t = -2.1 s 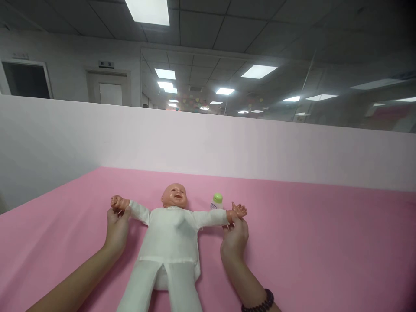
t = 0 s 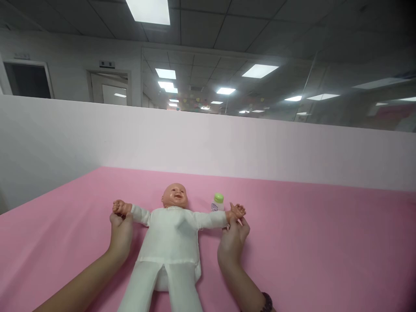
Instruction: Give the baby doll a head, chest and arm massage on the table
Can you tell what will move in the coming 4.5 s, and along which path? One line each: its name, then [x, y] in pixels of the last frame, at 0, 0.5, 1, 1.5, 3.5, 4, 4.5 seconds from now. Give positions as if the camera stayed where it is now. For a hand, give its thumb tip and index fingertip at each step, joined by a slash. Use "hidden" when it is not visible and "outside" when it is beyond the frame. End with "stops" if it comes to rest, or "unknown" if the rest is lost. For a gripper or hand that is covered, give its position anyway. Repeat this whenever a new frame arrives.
right hand: [232, 213]/[235, 208] [233, 224]/[237, 221] [230, 218]/[233, 220] [196, 222]/[200, 208] [234, 221]/[233, 221] [223, 211]/[229, 205] [185, 250]/[176, 237]

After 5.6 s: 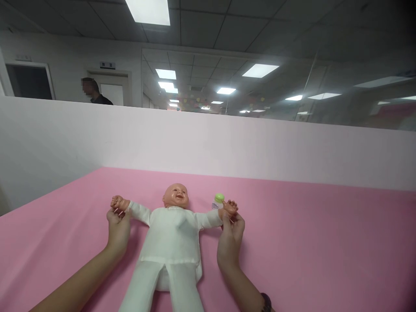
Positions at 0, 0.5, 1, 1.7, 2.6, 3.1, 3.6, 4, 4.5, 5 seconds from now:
right hand: [226, 211]/[229, 208] [233, 221]/[232, 220] [233, 216]/[232, 212] [185, 247]/[175, 237] [234, 216]/[233, 217] [235, 221]/[235, 222] unknown

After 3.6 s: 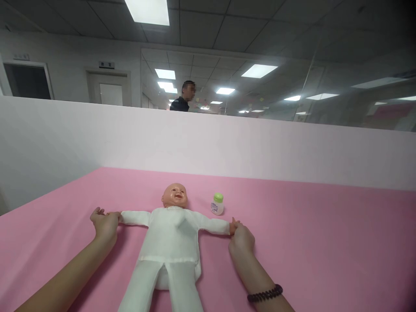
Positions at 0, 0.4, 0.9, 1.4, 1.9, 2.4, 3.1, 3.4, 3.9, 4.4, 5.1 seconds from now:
left hand: [121, 215]/[98, 207] [127, 210]/[105, 199] [120, 228]/[116, 221] [123, 203]/[117, 193] [141, 204]/[125, 193] [142, 207]/[125, 196] [118, 212]/[123, 211] [111, 219]/[120, 214] [103, 218]/[115, 208] [107, 219]/[117, 209] [109, 217]/[118, 209]

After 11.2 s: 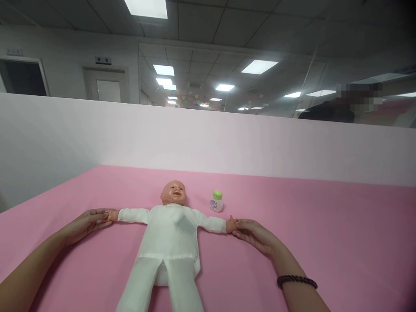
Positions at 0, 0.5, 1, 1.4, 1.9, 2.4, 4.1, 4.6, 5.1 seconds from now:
left hand: [110, 213]/[118, 209] [114, 211]/[120, 207] [124, 200]/[123, 201] [135, 200]/[128, 194] [144, 199]/[138, 191] [146, 202]/[145, 195] unknown

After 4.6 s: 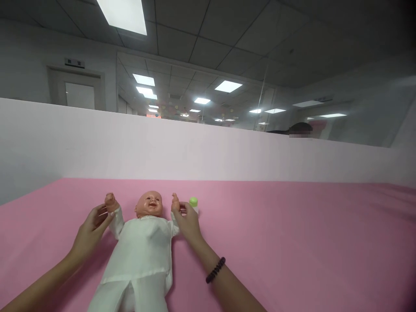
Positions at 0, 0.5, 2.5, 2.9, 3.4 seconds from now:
left hand: [113, 212]/[110, 205] [126, 211]/[124, 208] [97, 267]/[104, 257] [111, 212]/[109, 206] [129, 201]/[125, 209]
right hand: [175, 206]/[175, 207] [170, 205]/[171, 216] [186, 268]/[185, 259] [180, 211]/[185, 201] [172, 200]/[173, 205]

